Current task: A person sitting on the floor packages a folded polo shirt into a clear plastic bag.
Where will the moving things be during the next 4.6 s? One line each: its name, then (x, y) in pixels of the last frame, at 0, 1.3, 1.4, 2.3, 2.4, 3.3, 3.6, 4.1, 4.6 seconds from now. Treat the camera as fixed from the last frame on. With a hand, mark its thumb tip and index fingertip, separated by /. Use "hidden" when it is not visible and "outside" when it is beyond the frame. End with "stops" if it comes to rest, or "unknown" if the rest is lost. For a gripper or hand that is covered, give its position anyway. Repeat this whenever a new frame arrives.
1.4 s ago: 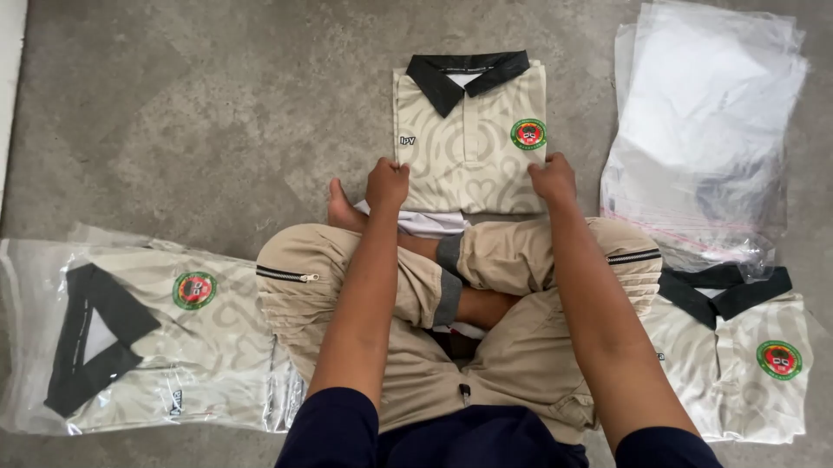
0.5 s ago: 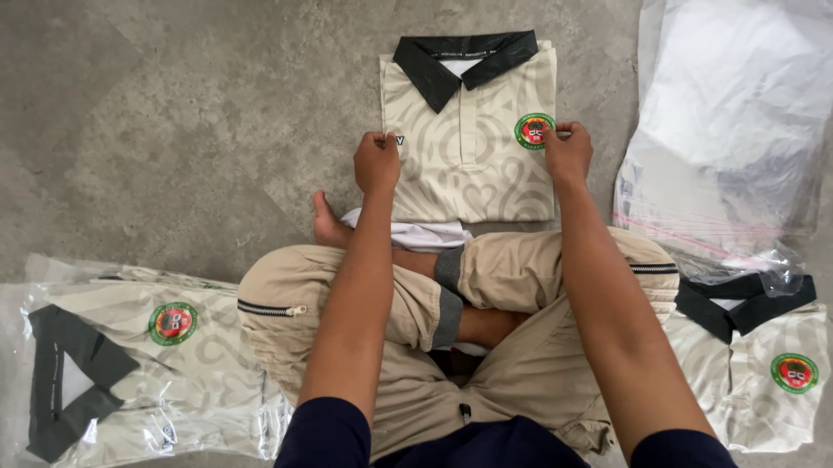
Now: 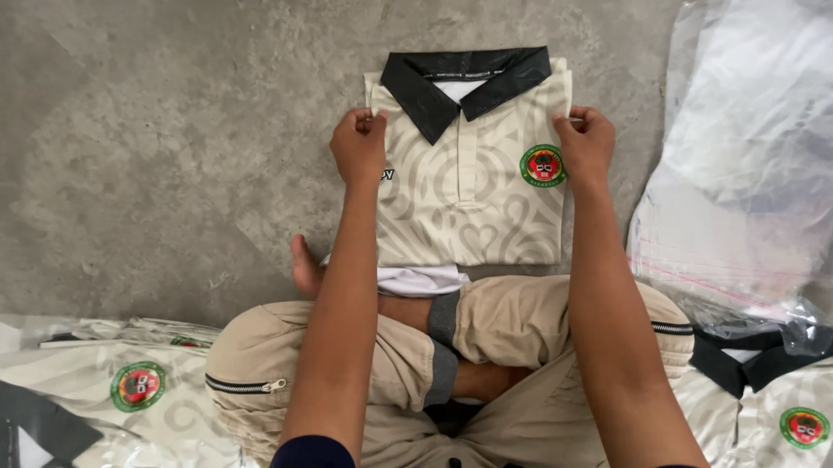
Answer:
clear plastic bag: hidden hidden hidden hidden hidden hidden hidden (817, 194) (813, 178)
left hand: (380, 117)/(375, 116) (394, 138)/(354, 111) (384, 147)/(350, 126) (391, 265)/(362, 243) (393, 263)/(363, 243) (422, 251)/(398, 234) (509, 234)/(497, 231) (687, 250)/(677, 235) (677, 256)/(677, 229)
right hand: (557, 116)/(562, 113) (537, 121)/(576, 85) (549, 128)/(595, 85) (553, 239)/(565, 235) (555, 234)/(564, 232) (505, 245)/(512, 236) (600, 218)/(612, 203) (657, 253)/(682, 216) (672, 237)/(682, 227)

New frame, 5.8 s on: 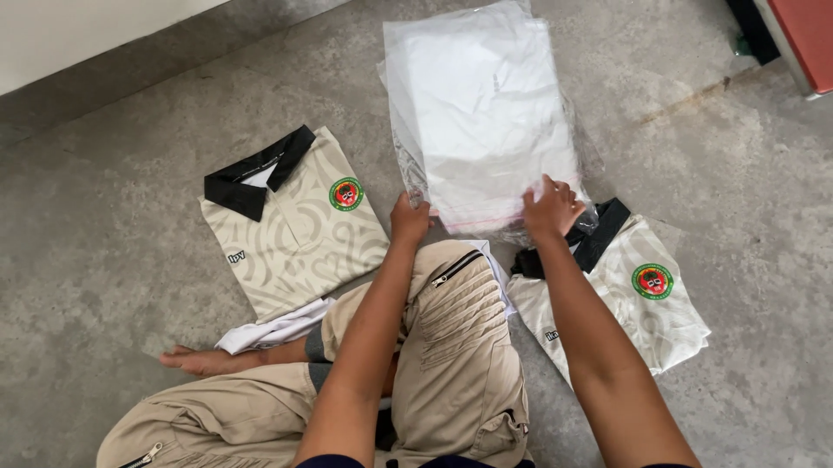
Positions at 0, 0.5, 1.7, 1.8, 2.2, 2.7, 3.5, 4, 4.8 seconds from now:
folded beige polo shirt with black collar: (294, 225) (294, 225) (294, 225) (294, 225) (294, 225) (294, 225) (290, 224) (299, 220) (335, 194)
clear plastic bag: (478, 124) (478, 123) (222, 203) (231, 216) (245, 208) (190, 245) (172, 255) (169, 255) (136, 268)
left hand: (424, 204)/(420, 197) (411, 195)/(409, 202) (175, 277)/(154, 262) (197, 274)/(194, 257) (247, 273)/(231, 261) (217, 280)/(188, 278) (222, 274)/(201, 269) (211, 287)/(189, 275) (220, 295)/(190, 294)
right hand: (529, 192)/(543, 181) (536, 188)/(545, 174) (273, 242)/(268, 233) (269, 248)/(261, 238) (309, 232)/(305, 223) (373, 224)/(382, 200) (324, 267)/(315, 237) (333, 265)/(323, 233) (340, 251)/(355, 215)

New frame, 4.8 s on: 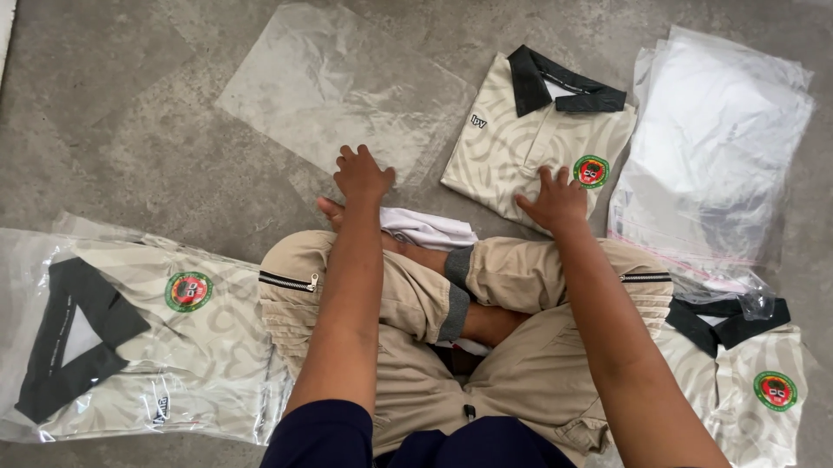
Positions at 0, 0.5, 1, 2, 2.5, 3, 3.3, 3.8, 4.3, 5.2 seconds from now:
folded beige polo shirt with black collar: (541, 143) (541, 143) (538, 144) (519, 153) (527, 146) (530, 144) (522, 153) (521, 148) (519, 150) (518, 139)
clear plastic bag: (345, 104) (347, 96) (349, 92) (330, 97) (320, 102) (317, 112) (319, 116) (321, 107) stops
left hand: (392, 171)/(364, 155) (393, 172)/(369, 154) (401, 176)/(378, 152) (399, 164)/(375, 150) (403, 169)/(378, 145) (405, 162)/(384, 146) (419, 165)/(402, 153) (456, 195)/(444, 200) (456, 190)/(440, 204) (456, 170)/(461, 168)
right hand: (517, 196)/(544, 172) (515, 198)/(545, 174) (511, 204)/(542, 173) (498, 200)/(506, 162) (494, 179)/(520, 146) (473, 184)/(506, 150) (481, 182)/(502, 155) (471, 197)/(480, 162) (479, 193)/(489, 166) (467, 112)/(464, 78)

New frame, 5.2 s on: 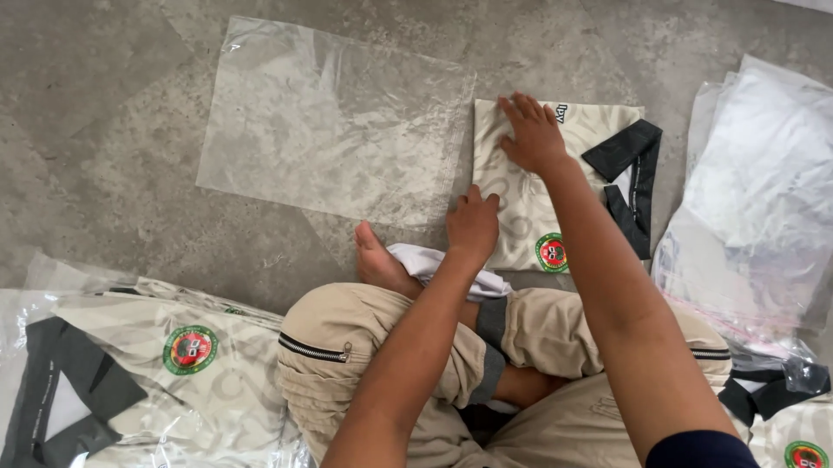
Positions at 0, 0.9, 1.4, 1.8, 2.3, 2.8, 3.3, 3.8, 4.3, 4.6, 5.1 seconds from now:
folded beige polo shirt with black collar: (562, 186) (562, 191) (583, 231) (570, 234) (576, 218) (578, 218) (583, 214) (563, 206) (559, 203) (554, 203) (539, 198)
clear plastic bag: (338, 124) (338, 124) (338, 124) (338, 124) (338, 124) (335, 130) (385, 147) (387, 155) (402, 150) (400, 151) (397, 145)
left hand: (488, 213)/(493, 208) (496, 198)/(490, 207) (503, 185)/(491, 195) (495, 212)/(472, 205) (464, 185)/(465, 206) (436, 195)/(434, 190) (471, 196)/(471, 198) (486, 201)/(489, 203) (496, 197)/(497, 162) (501, 197)/(502, 164) (511, 197)/(516, 192)
right hand: (501, 141)/(501, 101) (538, 142)/(542, 126) (545, 235)/(538, 213) (505, 266)/(512, 233) (545, 229)/(539, 207) (548, 222)/(544, 206) (545, 205)/(546, 186) (519, 192)/(519, 170) (528, 182)/(528, 167) (513, 193)/(515, 182) (502, 194)/(504, 188)

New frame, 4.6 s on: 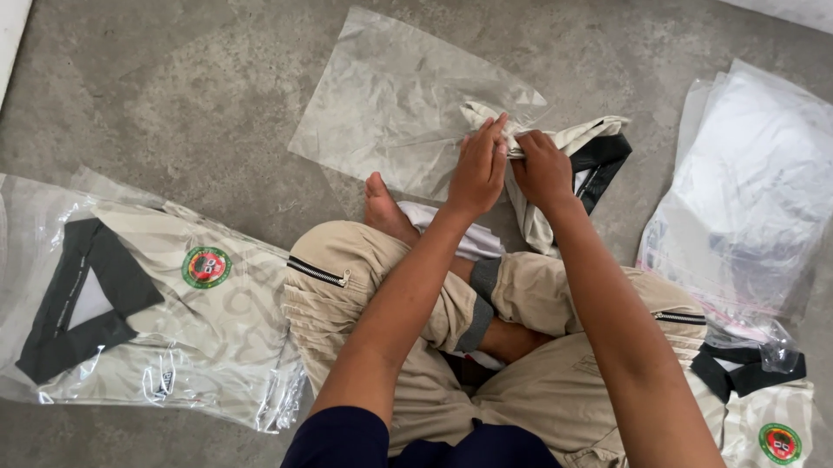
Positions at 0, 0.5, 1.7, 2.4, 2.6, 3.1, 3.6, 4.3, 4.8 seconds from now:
folded beige polo shirt with black collar: (551, 165) (538, 167) (521, 162) (515, 154) (513, 145) (499, 148) (500, 149) (507, 144) (494, 140)
clear plastic bag: (414, 107) (412, 100) (414, 102) (411, 99) (403, 91) (401, 106) (399, 104) (401, 86) (394, 97)
left hand: (502, 146)/(505, 116) (511, 146)/(517, 145) (516, 147)/(516, 148) (518, 146)/(516, 143) (525, 151)/(519, 144) (525, 142)/(517, 118) (526, 147)/(518, 124) (521, 144)/(518, 127) (518, 147)/(508, 116)
right hand: (514, 155)/(516, 144) (504, 161)/(506, 156) (548, 109)/(522, 96) (494, 131)/(489, 97) (443, 130)/(457, 88) (456, 150)/(457, 112) (481, 133)/(466, 108) (454, 124)/(467, 82) (463, 131)/(462, 93)

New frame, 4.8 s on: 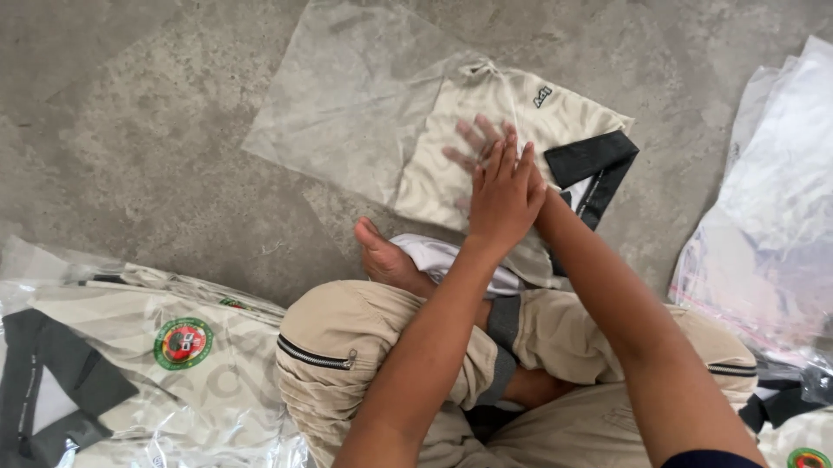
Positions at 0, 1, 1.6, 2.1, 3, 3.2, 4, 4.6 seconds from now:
folded beige polo shirt with black collar: (513, 166) (489, 172) (491, 174) (499, 173) (496, 185) (496, 175) (517, 166) (501, 164)
clear plastic bag: (388, 114) (371, 113) (373, 110) (380, 115) (380, 127) (383, 120) (472, 78) (479, 87)
left hand: (544, 181)/(532, 142) (526, 162)/(508, 120) (524, 161)/(506, 125) (463, 179)/(444, 180) (467, 214)/(458, 222) (472, 204)/(464, 209) (469, 186)/(427, 176) (512, 220)/(489, 196)
right hand: (474, 155)/(473, 109) (444, 159)/(444, 103) (493, 189)/(481, 147) (587, 174)/(618, 166) (589, 198)/(580, 199) (578, 194)/(579, 187) (602, 202)/(610, 194) (572, 204)/(585, 185)

